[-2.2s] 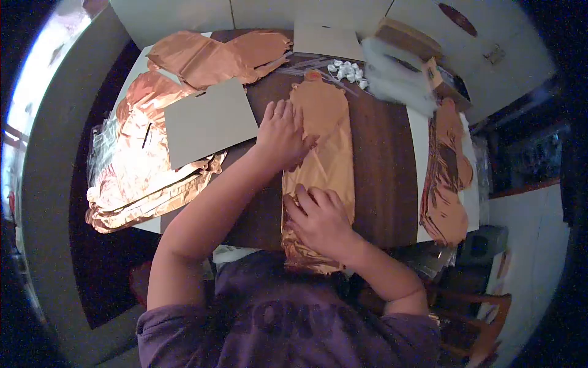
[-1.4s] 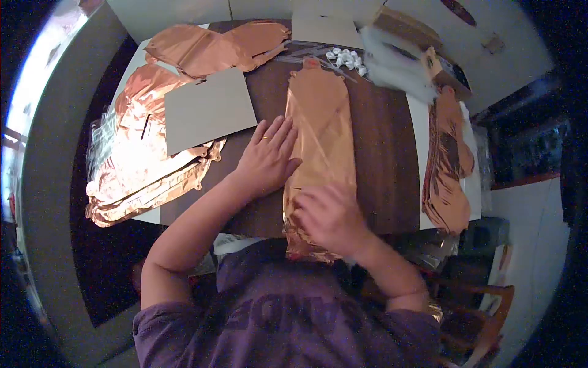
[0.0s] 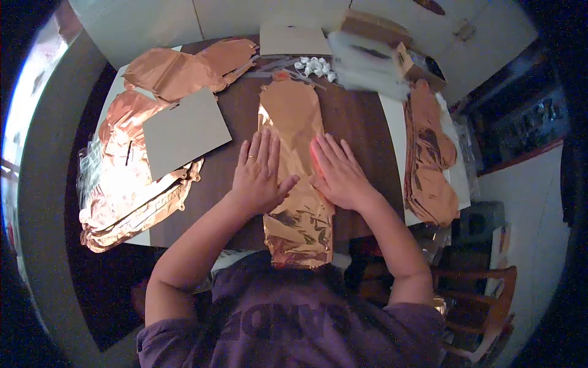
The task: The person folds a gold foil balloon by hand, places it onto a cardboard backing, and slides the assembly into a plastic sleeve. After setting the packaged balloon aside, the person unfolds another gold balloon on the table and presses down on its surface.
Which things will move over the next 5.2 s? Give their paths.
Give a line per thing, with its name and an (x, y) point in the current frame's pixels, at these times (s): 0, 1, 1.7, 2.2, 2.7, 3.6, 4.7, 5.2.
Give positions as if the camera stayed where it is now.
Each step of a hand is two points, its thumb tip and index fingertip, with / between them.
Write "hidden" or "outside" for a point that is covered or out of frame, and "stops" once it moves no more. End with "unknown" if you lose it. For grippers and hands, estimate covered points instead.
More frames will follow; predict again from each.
gold foil balloon: (297, 167) (297, 167) (297, 167) (297, 167) (293, 228) (298, 246) (300, 192) (304, 189)
cardboard backing card printed FALL: (186, 132) (186, 132) (317, 142) (294, 151) (290, 175) (290, 191) (291, 188) (296, 190)
left hand: (294, 178)/(274, 138) (298, 176)/(289, 139) (259, 194)/(246, 148) (264, 190)/(274, 163) (262, 216)/(267, 197) (264, 252)/(269, 221) (292, 256)/(305, 213) (287, 252)/(306, 215)
right hand: (312, 177)/(317, 140) (219, 147)/(212, 139) (308, 173)/(300, 180) (325, 261)/(319, 201) (324, 240)/(319, 228) (326, 242)/(322, 234) (336, 180)/(344, 158) (335, 160)/(336, 154)

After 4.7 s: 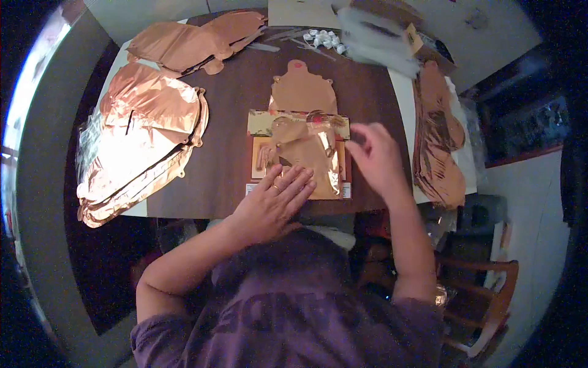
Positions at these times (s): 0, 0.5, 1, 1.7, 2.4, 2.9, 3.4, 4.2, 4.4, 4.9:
gold foil balloon: (308, 156) (312, 155) (309, 105) (316, 109) (315, 162) (323, 154) (322, 141) (322, 141) (322, 143) (311, 154)
cardboard backing card printed FALL: (299, 155) (303, 157) (306, 175) (305, 174) (304, 180) (304, 178) (301, 172) stops
left hand: (297, 228)/(313, 181) (292, 224)/(314, 183) (289, 269)/(306, 260) (292, 191)/(311, 165) (289, 182)/(307, 129) (282, 184)/(303, 135) (278, 178)/(289, 117) (279, 181)/(287, 104) (279, 179)/(291, 108) (273, 176)/(285, 130)
right hand: (346, 147)/(354, 126) (345, 127)/(346, 122) (355, 146)/(351, 141) (329, 106)/(333, 106) (337, 174)/(324, 154) (339, 139)/(340, 132) (346, 133)/(344, 131) (346, 133)/(344, 129) (346, 129)/(344, 128) (349, 154)/(342, 132)

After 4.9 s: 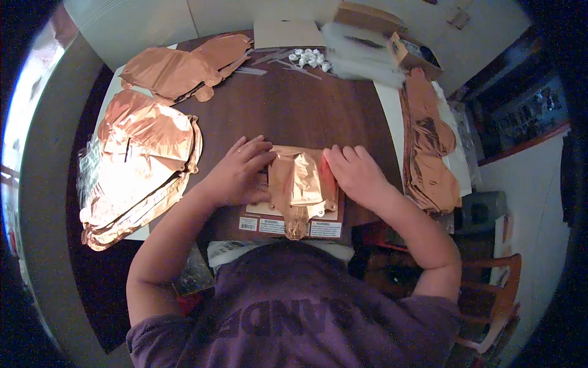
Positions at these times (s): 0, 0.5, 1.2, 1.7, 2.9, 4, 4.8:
gold foil balloon: (300, 177) (305, 188) (307, 211) (357, 178) (302, 195) (304, 194) (320, 217)
cardboard backing card printed FALL: (292, 193) (285, 196) (299, 228) (393, 176) (309, 206) (316, 211) (319, 227)
left hand: (267, 198)/(275, 153) (297, 208)/(313, 163) (294, 255)/(298, 203) (236, 202)/(229, 166) (291, 233)/(294, 190) (294, 220)/(294, 195) (306, 242)/(302, 194)
right hand: (338, 171)/(329, 151) (337, 177)/(325, 154) (320, 247)/(313, 225) (366, 209)/(366, 203) (317, 210)/(326, 171) (296, 224)/(312, 187) (325, 251)/(327, 240)

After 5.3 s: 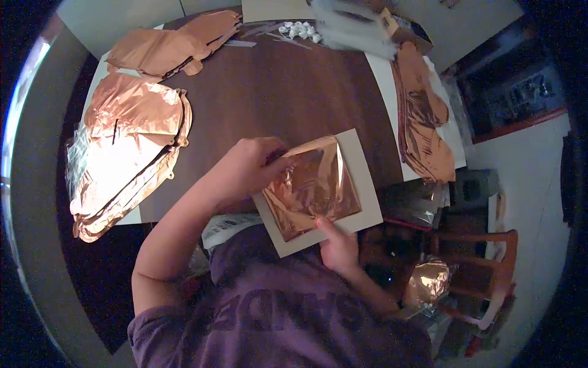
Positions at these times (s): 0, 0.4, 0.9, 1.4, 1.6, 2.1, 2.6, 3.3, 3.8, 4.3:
gold foil balloon: (311, 188) (312, 185) (312, 176) (304, 158) (296, 155) (289, 153) (290, 155) (294, 155) (295, 160) (295, 173)
cardboard backing card printed FALL: (315, 192) (318, 189) (321, 181) (308, 165) (300, 164) (300, 164) (300, 164) (300, 164) (306, 170) (388, 104)
left hand: (289, 162)/(285, 151) (290, 150)/(288, 154) (296, 141)/(275, 133) (308, 168)/(288, 126) (301, 174)/(282, 126) (286, 167)/(282, 127) (281, 167)/(278, 126) (296, 169)/(286, 123) (295, 191)/(295, 127) (286, 220)/(296, 140)
right hand: (317, 227)/(316, 218) (319, 218)/(328, 204) (314, 213)/(317, 206) (302, 189)/(305, 178) (306, 193)/(300, 190) (276, 149)/(285, 116) (301, 149)/(319, 115) (349, 156)/(360, 139) (346, 198)/(339, 194) (405, 151)/(402, 146)

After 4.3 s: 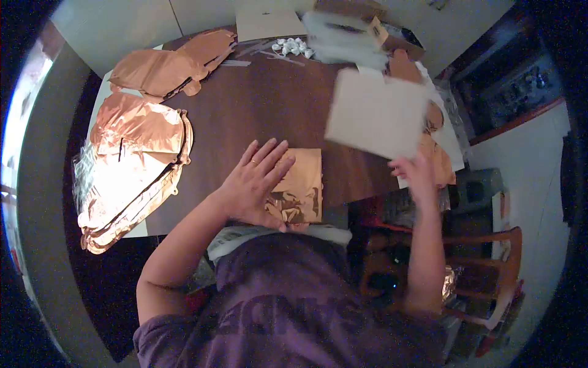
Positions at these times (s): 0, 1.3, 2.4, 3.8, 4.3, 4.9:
gold foil balloon: (290, 187) (271, 159) (280, 164) stops
cardboard backing card printed FALL: (377, 115) (266, 155) stops
left hand: (284, 231)/(291, 155) (267, 188)/(253, 130) (268, 184)/(254, 131) (266, 181)/(254, 132) (260, 171)/(249, 127) (236, 137)/(240, 131)
right hand: (398, 159)/(396, 154) (294, 138)/(285, 119) (321, 164)/(331, 162) (307, 124)/(305, 120) (306, 124)/(305, 126) (309, 123)/(305, 126)

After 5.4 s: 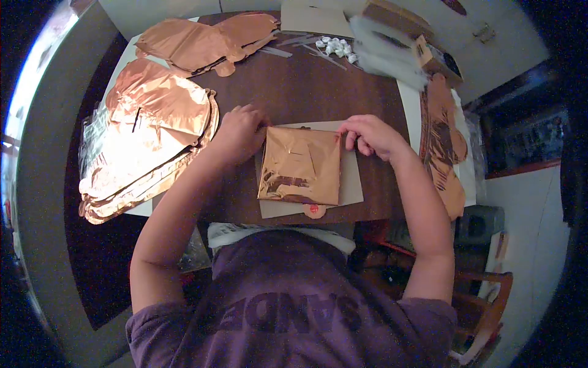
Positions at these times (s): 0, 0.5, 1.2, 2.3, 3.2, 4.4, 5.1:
gold foil balloon: (300, 166) (298, 170) (304, 168) (307, 173) (315, 176) (316, 184) (315, 187)
cardboard backing card printed FALL: (308, 169) (306, 174) (307, 176) (309, 178) (309, 179) (312, 185) (313, 185)
left hand: (262, 129)/(265, 126) (260, 131)/(262, 129) (260, 135)/(260, 133) (280, 141)/(267, 136) (306, 159)/(309, 134) (335, 147)/(323, 148) (322, 150)/(321, 140)
right hand: (341, 128)/(339, 133) (332, 140)/(334, 139) (339, 137)/(336, 140) (316, 157)/(319, 129) (360, 196)/(360, 204) (345, 197)/(341, 200) (345, 200)/(341, 202)

